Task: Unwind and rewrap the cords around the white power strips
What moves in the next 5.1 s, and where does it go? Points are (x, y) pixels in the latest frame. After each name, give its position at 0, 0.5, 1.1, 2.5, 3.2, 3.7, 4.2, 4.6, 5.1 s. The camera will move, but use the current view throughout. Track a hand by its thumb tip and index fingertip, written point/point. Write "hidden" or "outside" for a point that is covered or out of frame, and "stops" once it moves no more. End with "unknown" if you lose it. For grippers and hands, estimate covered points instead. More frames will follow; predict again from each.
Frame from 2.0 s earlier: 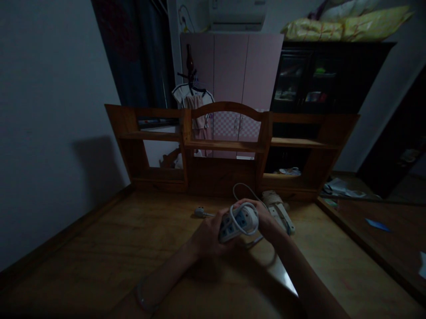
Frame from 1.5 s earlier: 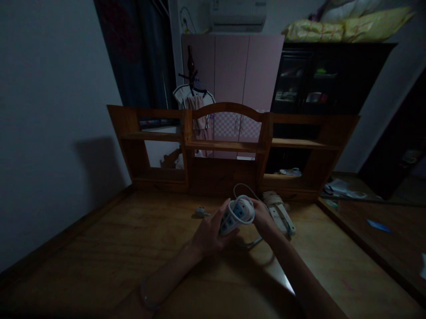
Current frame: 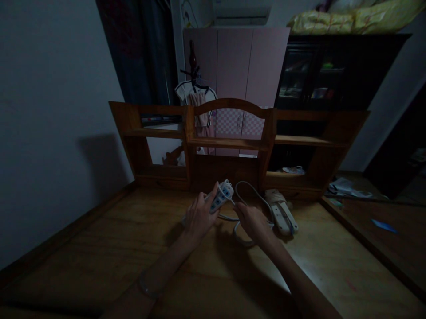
white power strip with blue sockets and cord: (215, 201) (209, 202) (230, 220) (220, 203) (210, 203) (213, 209) (215, 215) (214, 214) (193, 194)
left hand: (218, 207)/(217, 186) (211, 207)/(215, 185) (232, 227)/(236, 202) (224, 208)/(215, 186) (214, 208)/(214, 186) (218, 217)/(221, 193) (227, 228)/(224, 209) (230, 225)/(223, 206) (204, 195)/(193, 187)
right hand: (237, 208)/(236, 212) (232, 215)/(234, 219) (246, 210)/(251, 209) (237, 208)/(233, 208) (238, 214)/(239, 217) (234, 216)/(231, 215) (231, 224)/(233, 219) (230, 222)/(231, 219) (241, 223)/(236, 218)

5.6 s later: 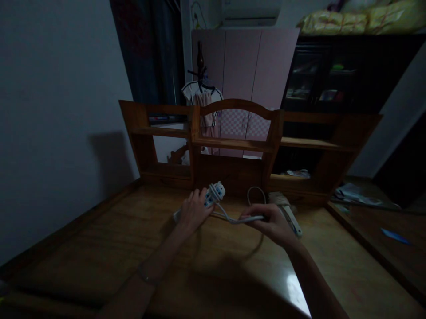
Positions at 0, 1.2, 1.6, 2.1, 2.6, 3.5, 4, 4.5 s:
white power strip with blue sockets and cord: (206, 200) (234, 221) (224, 209) (225, 211) (225, 210) (229, 221) stops
left hand: (215, 203)/(207, 191) (240, 240)/(234, 203) (235, 218)/(225, 191) (234, 222)/(228, 194) (234, 223)/(228, 195) (237, 237)/(236, 204) (241, 242)/(236, 203) (240, 244)/(234, 203)
right hand: (245, 221)/(242, 222) (255, 196)/(251, 203) (255, 199)/(252, 188) (245, 205)/(241, 192) (242, 206)/(240, 192) (247, 207)/(249, 214) (246, 202)/(241, 209) (239, 218)/(232, 209)

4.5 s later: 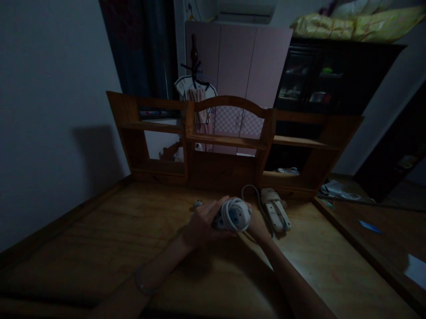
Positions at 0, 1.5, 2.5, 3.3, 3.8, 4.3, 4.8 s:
white power strip with blue sockets and cord: (226, 217) (214, 211) (226, 224) (201, 195) (208, 204) (218, 213) (226, 228)
left hand: (234, 237)/(228, 198) (219, 213)/(226, 206) (225, 224)/(236, 216) (205, 200)/(199, 186) (205, 206)/(209, 195) (221, 216)/(227, 206) (229, 227)/(233, 225)
right hand: (233, 212)/(227, 204) (227, 224)/(230, 216) (241, 212)/(244, 214) (225, 216)/(224, 215) (222, 218)/(227, 219) (227, 221)/(236, 217) (231, 214)/(244, 221)

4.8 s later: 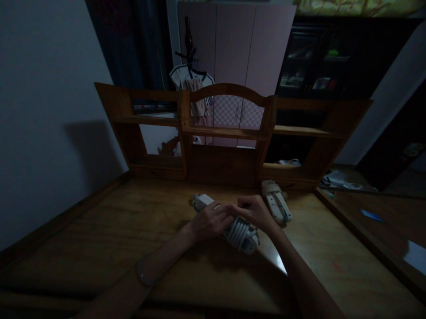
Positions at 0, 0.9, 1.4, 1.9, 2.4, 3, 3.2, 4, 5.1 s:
white power strip with blue sockets and cord: (225, 222) (219, 205) (215, 198) (217, 204) (209, 195) (186, 187) (190, 190) (222, 209) (223, 211)
left hand: (228, 220)/(232, 218) (219, 209)/(220, 191) (217, 204)/(213, 187) (220, 209)/(219, 189) (211, 200)/(209, 183) (188, 190)/(186, 179) (192, 192)/(190, 181) (220, 208)/(228, 199) (224, 216)/(225, 194)
right hand: (231, 207)/(244, 214) (235, 200)/(237, 211) (228, 205)/(226, 210) unknown

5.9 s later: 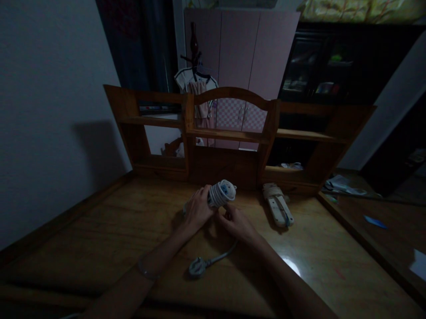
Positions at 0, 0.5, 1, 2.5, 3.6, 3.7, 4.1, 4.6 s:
white power strip with blue sockets and cord: (214, 198) (215, 202) (218, 201) (213, 194) (216, 202) (218, 203) (223, 211) (230, 216)
left hand: (215, 205)/(213, 191) (215, 207)/(214, 196) (219, 213)/(219, 192) (213, 204)/(208, 186) (214, 211)/(217, 191) (214, 210)/(220, 191) (216, 210)/(228, 201) (223, 213)/(231, 207)
right hand: (218, 215)/(220, 211) (218, 211)/(225, 221) (226, 206)/(233, 216) (229, 209)/(230, 216) (239, 201)/(235, 197) (240, 200)/(236, 196) (238, 200)/(236, 197) (240, 205)/(239, 203)

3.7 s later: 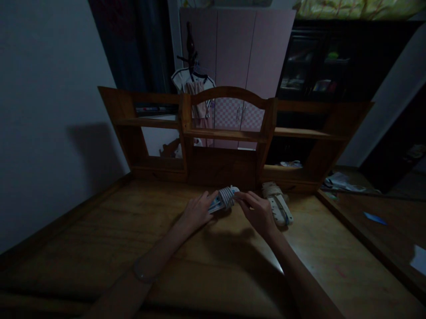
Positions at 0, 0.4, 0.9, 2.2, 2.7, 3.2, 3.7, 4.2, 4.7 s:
white power strip with blue sockets and cord: (216, 204) (221, 211) (229, 216) (234, 223) (234, 221) (229, 212) (213, 192) (213, 195) (217, 195)
left hand: (213, 211)/(218, 192) (214, 211)/(227, 201) (221, 214)/(230, 207) (223, 222)/(236, 215) (222, 220)/(236, 215) (224, 220)/(227, 199) (214, 204)/(210, 181) (213, 207)/(208, 183) (219, 205)/(211, 185)
right hand: (238, 200)/(234, 196) (237, 200)/(234, 197) (238, 205)/(238, 203) (240, 207)/(240, 208) (241, 207)/(240, 208) (236, 207)/(235, 208) (227, 217)/(222, 200) (224, 215)/(221, 203) (225, 210)/(226, 197)

